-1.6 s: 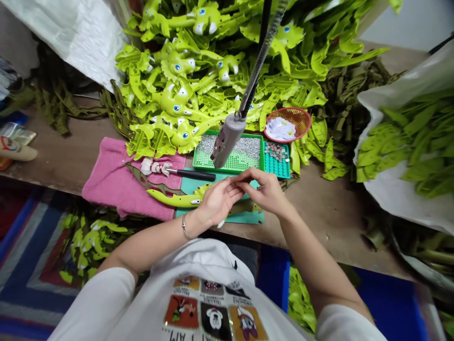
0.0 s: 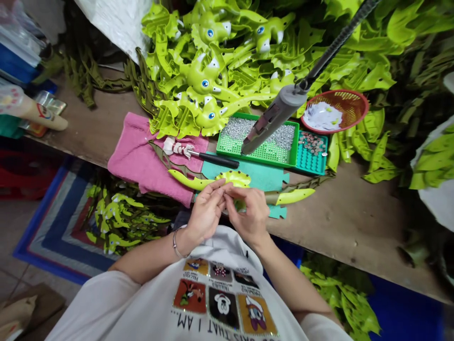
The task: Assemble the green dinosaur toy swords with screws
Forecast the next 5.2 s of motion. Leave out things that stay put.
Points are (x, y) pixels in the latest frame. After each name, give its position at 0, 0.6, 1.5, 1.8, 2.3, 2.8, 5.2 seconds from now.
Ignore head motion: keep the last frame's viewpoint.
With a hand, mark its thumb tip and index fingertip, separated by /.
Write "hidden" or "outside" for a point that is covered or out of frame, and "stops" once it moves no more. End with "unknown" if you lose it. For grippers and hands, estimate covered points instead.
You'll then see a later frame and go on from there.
green dinosaur toy sword: (235, 187) (235, 187) (235, 187) (235, 187) (235, 187) (235, 187) (226, 190)
gray electric screwdriver: (273, 118) (273, 118) (273, 118) (273, 118) (273, 118) (273, 118) (178, 142)
left hand: (226, 188)/(223, 181) (199, 181)/(200, 177) (203, 182)/(195, 172) (200, 184)/(200, 174) (202, 188)/(204, 177) (175, 184)/(158, 176) (202, 180)/(194, 175)
right hand: (228, 194)/(229, 192) (223, 186)/(221, 188) (266, 141)/(264, 135) (257, 170)/(262, 166) (228, 209)/(229, 212) (250, 178)/(267, 161) (154, 161)/(160, 158)

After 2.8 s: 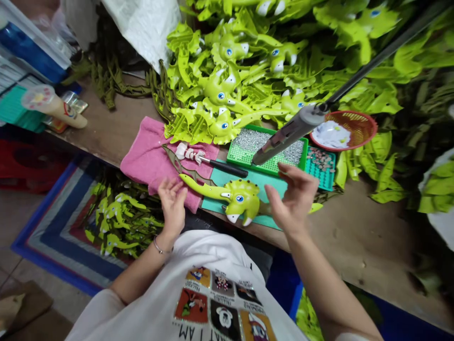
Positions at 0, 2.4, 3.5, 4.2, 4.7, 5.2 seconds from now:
green dinosaur toy sword: (241, 199) (235, 198) (230, 202) (232, 201) (233, 199) (238, 199)
gray electric screwdriver: (289, 134) (202, 147) (248, 179) (262, 176) (268, 191) (336, 197)
left hand: (187, 187)/(170, 178) (213, 186)/(205, 180) (206, 184)/(204, 176) unknown
right hand: (263, 187)/(282, 172) (172, 163)/(177, 161) (213, 183)/(219, 171) (217, 184)/(220, 170) (226, 191)/(234, 186) (273, 187)/(281, 176)

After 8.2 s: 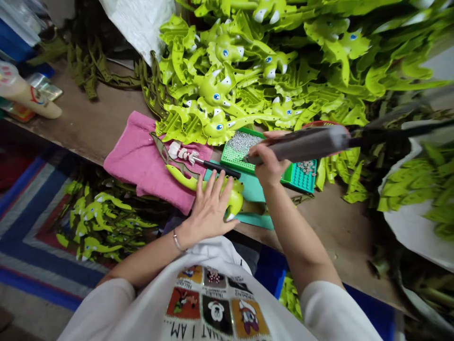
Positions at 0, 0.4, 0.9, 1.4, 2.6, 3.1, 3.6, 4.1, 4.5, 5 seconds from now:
green dinosaur toy sword: (228, 196) (228, 196) (228, 197) (228, 196) (224, 196) (215, 185) (210, 183) (207, 186) stops
gray electric screwdriver: (302, 146) (334, 232) (317, 228) (327, 232) (327, 219) (326, 157) (321, 154) (329, 205) (319, 204) (285, 198)
left hand: (232, 214)/(230, 178) (239, 213)/(234, 179) (240, 211)/(234, 179) (243, 209)/(234, 179) (234, 210)/(230, 180) (238, 212)/(241, 188) (239, 206)/(240, 190) (243, 206)/(238, 190) (243, 208)/(239, 190) (238, 205)/(237, 190)
right hand: (257, 143)/(264, 141) (272, 218)/(281, 204) (259, 213)/(269, 203) (266, 215)/(274, 203) (265, 212)/(271, 198) (290, 149)/(297, 147) (287, 150)/(293, 147) (272, 196)/(282, 186) (263, 196)/(274, 186) (243, 205)/(250, 200)

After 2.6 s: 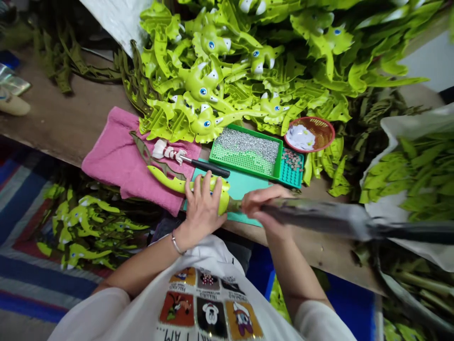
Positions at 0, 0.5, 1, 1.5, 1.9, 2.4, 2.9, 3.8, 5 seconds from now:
green dinosaur toy sword: (211, 196) (196, 187) (191, 186) stops
gray electric screwdriver: (312, 216) (316, 151) (311, 148) (315, 194) (303, 192) (273, 191) (325, 158) (355, 172) (341, 164)
left hand: (224, 209)/(219, 178) (228, 211)/(230, 186) (228, 204)/(229, 188) stops
right hand: (252, 211)/(257, 196) (277, 146)/(284, 143) (274, 146)/(280, 143) (258, 194)/(268, 184) (250, 195)/(260, 183) (230, 204)/(237, 198) (285, 150)/(285, 155) (291, 170)/(303, 162) (301, 155)/(296, 160)

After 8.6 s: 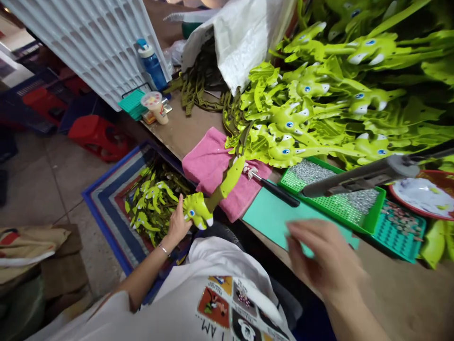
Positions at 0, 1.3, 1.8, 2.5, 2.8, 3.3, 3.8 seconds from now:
green dinosaur toy sword: (197, 210) (210, 207) (196, 215) (192, 219) (189, 216) (195, 182) (270, 183)
cloth-wrapped hammer with black handle: (266, 184) (245, 205) (269, 192) (248, 179) (260, 173) (263, 176) (270, 179)
left hand: (189, 214)/(180, 193) (200, 220)/(199, 197) (188, 226)/(186, 203) (181, 231)/(179, 207) (191, 226)/(183, 203) (212, 203)/(207, 200) (290, 204)/(291, 201)
right hand: (285, 225)/(283, 216) (243, 215)/(230, 194) (260, 203)/(258, 174) (240, 181)/(238, 169) (257, 182)/(256, 167) (298, 202)/(286, 198) (427, 181)/(416, 177)

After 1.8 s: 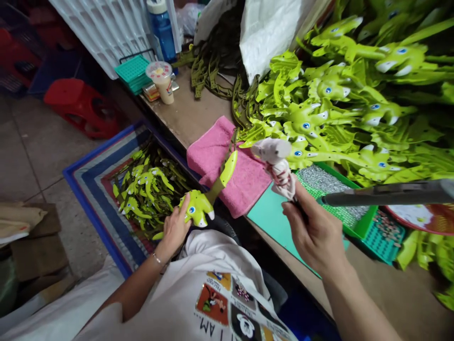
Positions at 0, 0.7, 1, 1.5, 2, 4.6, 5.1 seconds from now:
green dinosaur toy sword: (197, 207) (193, 211) (191, 208) (207, 175) (288, 184) hidden hidden
cloth-wrapped hammer with black handle: (292, 194) (255, 175) (269, 171) (274, 175) (280, 179) stops
left hand: (188, 217)/(187, 194) (181, 223)/(180, 197) (193, 218)/(184, 193) (225, 199)/(217, 194) (308, 207)/(304, 203) unknown
right hand: (284, 206)/(288, 175) (250, 177)/(248, 164) (270, 180)/(269, 165) (314, 206)/(301, 201) (421, 196)/(409, 191) (304, 232)/(299, 229) (322, 244)/(317, 240)

